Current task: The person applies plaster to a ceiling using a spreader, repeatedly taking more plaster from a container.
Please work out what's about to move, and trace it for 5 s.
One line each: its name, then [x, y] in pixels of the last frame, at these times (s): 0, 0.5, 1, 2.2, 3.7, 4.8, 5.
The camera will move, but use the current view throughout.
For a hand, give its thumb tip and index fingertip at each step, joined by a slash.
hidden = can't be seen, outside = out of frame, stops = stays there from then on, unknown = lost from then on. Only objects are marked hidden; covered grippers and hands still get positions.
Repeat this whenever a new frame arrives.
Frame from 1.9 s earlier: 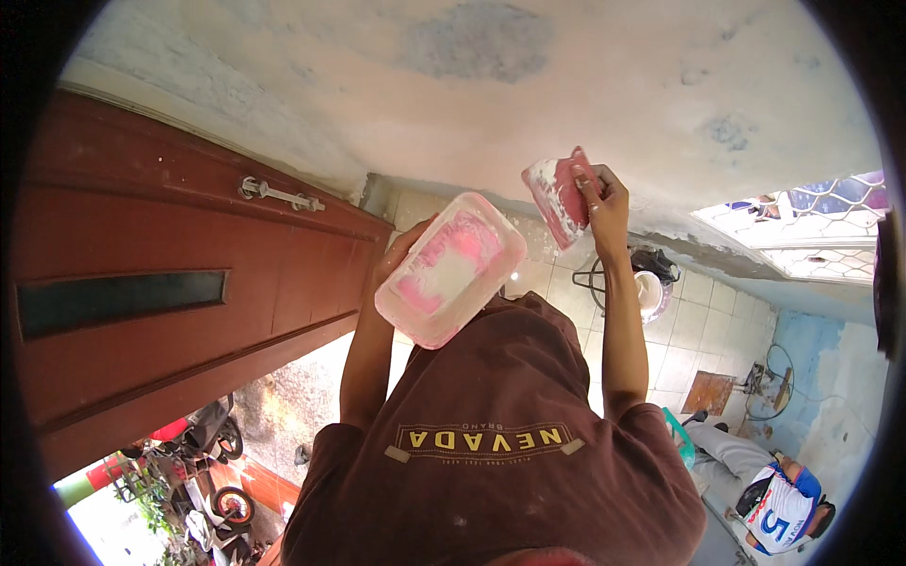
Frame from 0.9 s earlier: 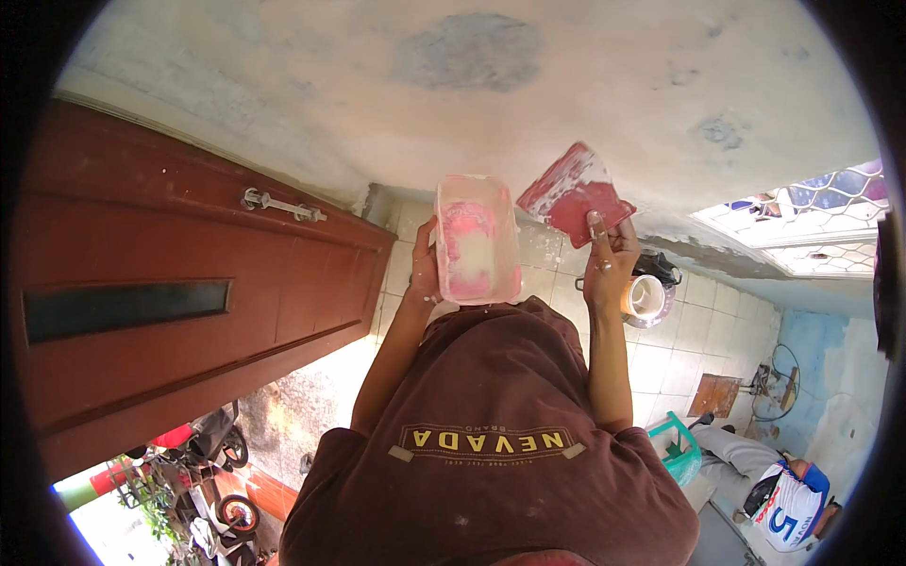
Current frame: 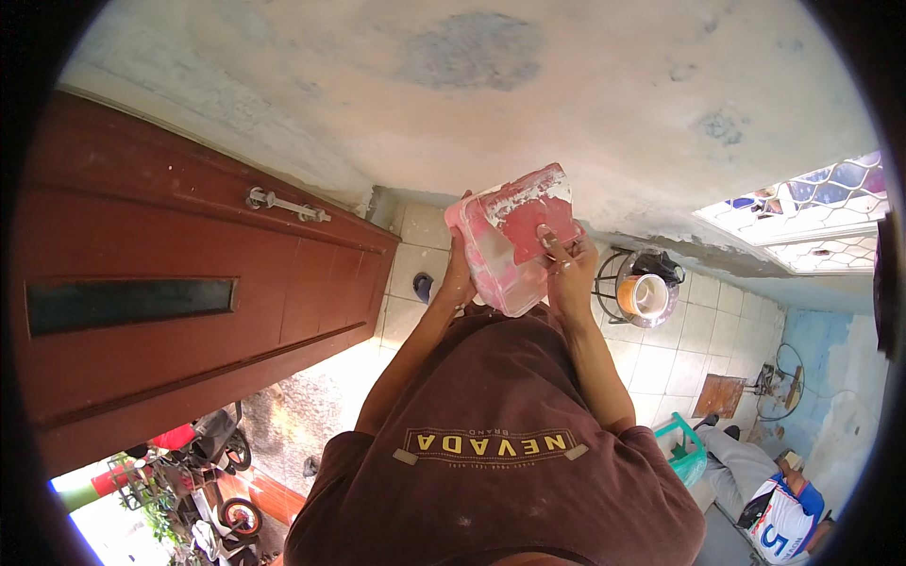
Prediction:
pink plastic plaster container: [491, 255] [491, 255] hidden [353, 236] [358, 229] [356, 219] [361, 219]
red plaster spreader: [532, 211] [534, 216] [536, 223] [291, 28] [328, 27] outside [298, 50]
right hand: [546, 231]/[547, 219] [549, 235]/[549, 221] [550, 240]/[551, 224] [313, 24]/[298, 12] [353, 35]/[336, 19] outside [320, 37]/[300, 31]

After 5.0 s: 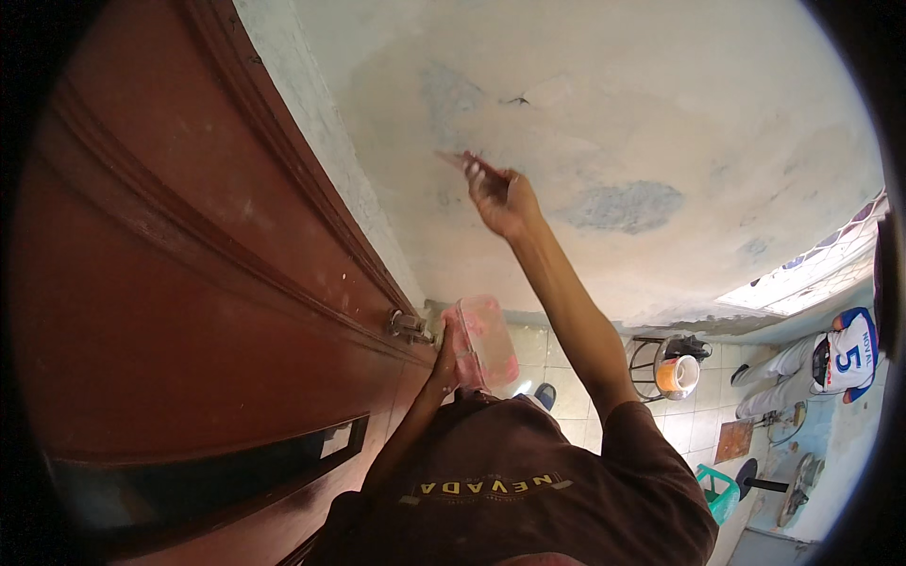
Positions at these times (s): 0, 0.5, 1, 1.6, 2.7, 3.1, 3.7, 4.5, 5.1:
pink plastic plaster container: [481, 342] [478, 342] [484, 342] [479, 342] [477, 343] [478, 347] [512, 325] [598, 356] [578, 366]
red plaster spreader: [473, 168] [497, 168] [600, 156] [612, 181] [518, 147] [492, 181] [644, 241] [635, 351] [629, 360]
left hand: [446, 317]/[476, 313] [443, 319]/[474, 314] [446, 317]/[479, 310] [443, 315]/[475, 309] [442, 320]/[470, 314] [441, 325]/[471, 315] [481, 320]/[504, 300] [586, 342]/[598, 323] [565, 355]/[571, 339]
right hand: [502, 162]/[478, 147] [535, 180]/[516, 161] [613, 178]/[606, 156] [615, 202]/[616, 193] [537, 168]/[533, 156] [528, 192]/[518, 177] [663, 252]/[653, 240] [647, 360]/[651, 340] [637, 369]/[639, 336]

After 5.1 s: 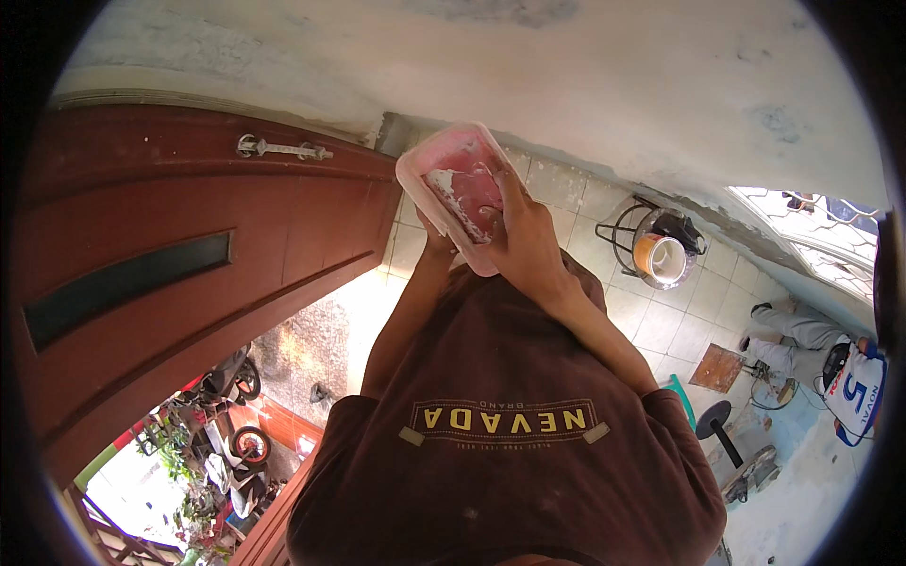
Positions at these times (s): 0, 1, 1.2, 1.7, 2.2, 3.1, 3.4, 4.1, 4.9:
pink plastic plaster container: [459, 195] [476, 185] [460, 188] [394, 189] [333, 179] [330, 163] [340, 161] [341, 156] [359, 148]
red plaster spreader: [467, 200] [534, 176] [535, 161] [374, 94] outside outside outside outside outside
left hand: [434, 178]/[458, 160] [413, 166]/[461, 140] [397, 178]/[438, 149] [343, 201]/[380, 165] [286, 183]/[318, 153] [299, 134]/[333, 123] [307, 137]/[339, 126] [313, 129]/[341, 119] [320, 126]/[363, 115]
right hand: [485, 218]/[492, 167] [551, 184]/[551, 160] [566, 165]/[552, 142] [401, 78]/[376, 81] outside outside outside outside outside

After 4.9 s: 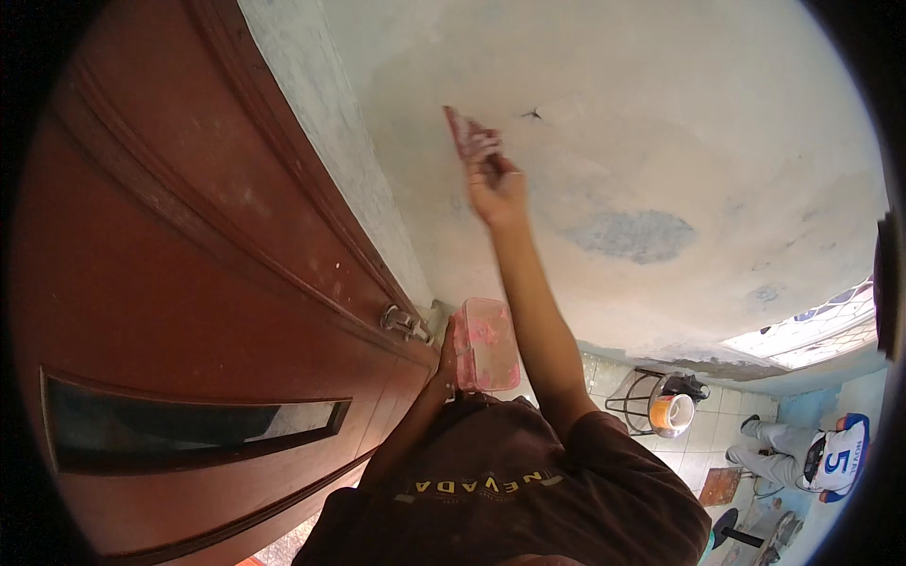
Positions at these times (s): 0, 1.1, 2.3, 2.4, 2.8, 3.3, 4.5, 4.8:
pink plastic plaster container: [486, 344] [468, 354] stops
red plaster spreader: [469, 140] [501, 175] [590, 215] [550, 209] [544, 181] [465, 179] [515, 186] [513, 138]
left hand: [450, 315]/[486, 313] [445, 324]/[469, 321] [447, 323]/[476, 318] [445, 324]/[474, 319] [450, 323]/[478, 324] [462, 322]/[478, 324] [443, 319]/[466, 315] [443, 319]/[470, 314]
right hand: [500, 152]/[492, 135] [527, 185]/[509, 165] [593, 238]/[595, 223] [563, 231]/[562, 216] [563, 197]/[564, 187] [492, 181]/[481, 164] [541, 197]/[521, 180] [544, 137]/[519, 108]

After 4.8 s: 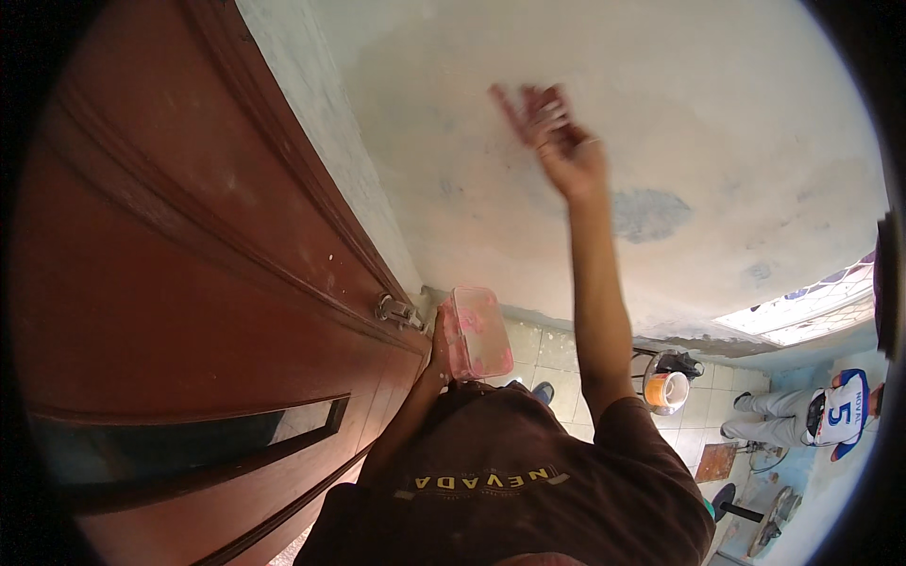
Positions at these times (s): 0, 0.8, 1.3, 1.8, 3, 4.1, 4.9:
pink plastic plaster container: [477, 333] [472, 335] [481, 325] [529, 322] [450, 372] [465, 368] [470, 363]
red plaster spreader: [527, 113] [671, 114] [536, 266] [612, 296] [461, 54] [636, 151] [605, 98]
left hand: [446, 301]/[473, 296] [454, 305]/[472, 299] [434, 300]/[472, 290] [488, 308]/[524, 293] [396, 360]/[439, 336] [420, 339]/[465, 335] [423, 327]/[466, 330]
right hand: [558, 114]/[533, 83] [673, 153]/[675, 121] [545, 286]/[545, 270] [645, 319]/[622, 299] [472, 63]/[475, 75] [646, 158]/[654, 154] [624, 105]/[636, 102]

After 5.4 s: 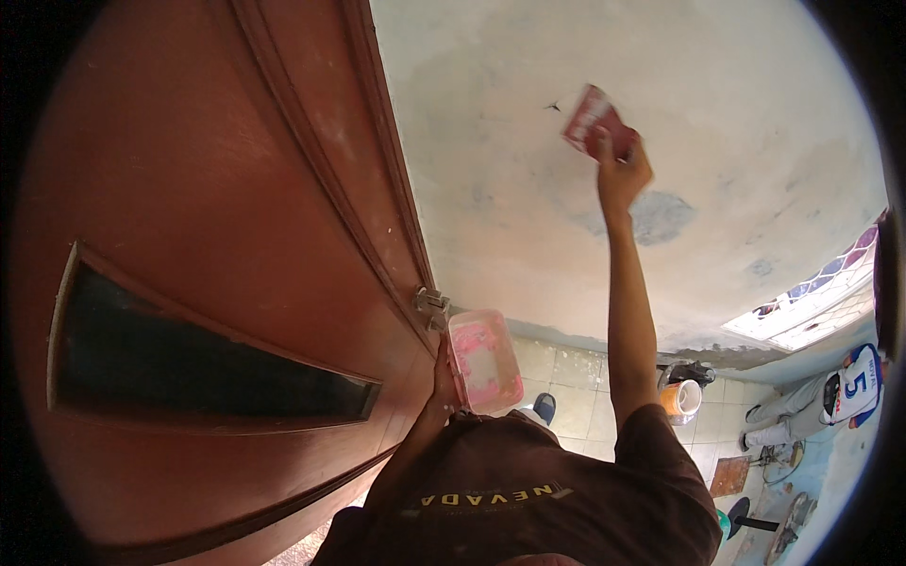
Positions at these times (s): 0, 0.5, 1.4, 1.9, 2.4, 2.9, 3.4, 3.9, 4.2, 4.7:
pink plastic plaster container: [484, 362] [485, 360] [485, 356] [499, 340] [501, 344] [493, 351] [490, 354] [481, 357] [482, 354] [495, 347]
red plaster spreader: [599, 125] [502, 96] [587, 130] [513, 180] [590, 130] [597, 23] [502, 91] [504, 117] [571, 134] [489, 152]
right hand: [607, 128]/[619, 129] [509, 99]/[524, 96] [597, 133]/[607, 128] [526, 188]/[521, 179] [609, 137]/[598, 124] [613, 15]/[607, 4] [509, 93]/[525, 94] [509, 122]/[524, 123] [579, 138]/[591, 141] [490, 155]/[506, 156]

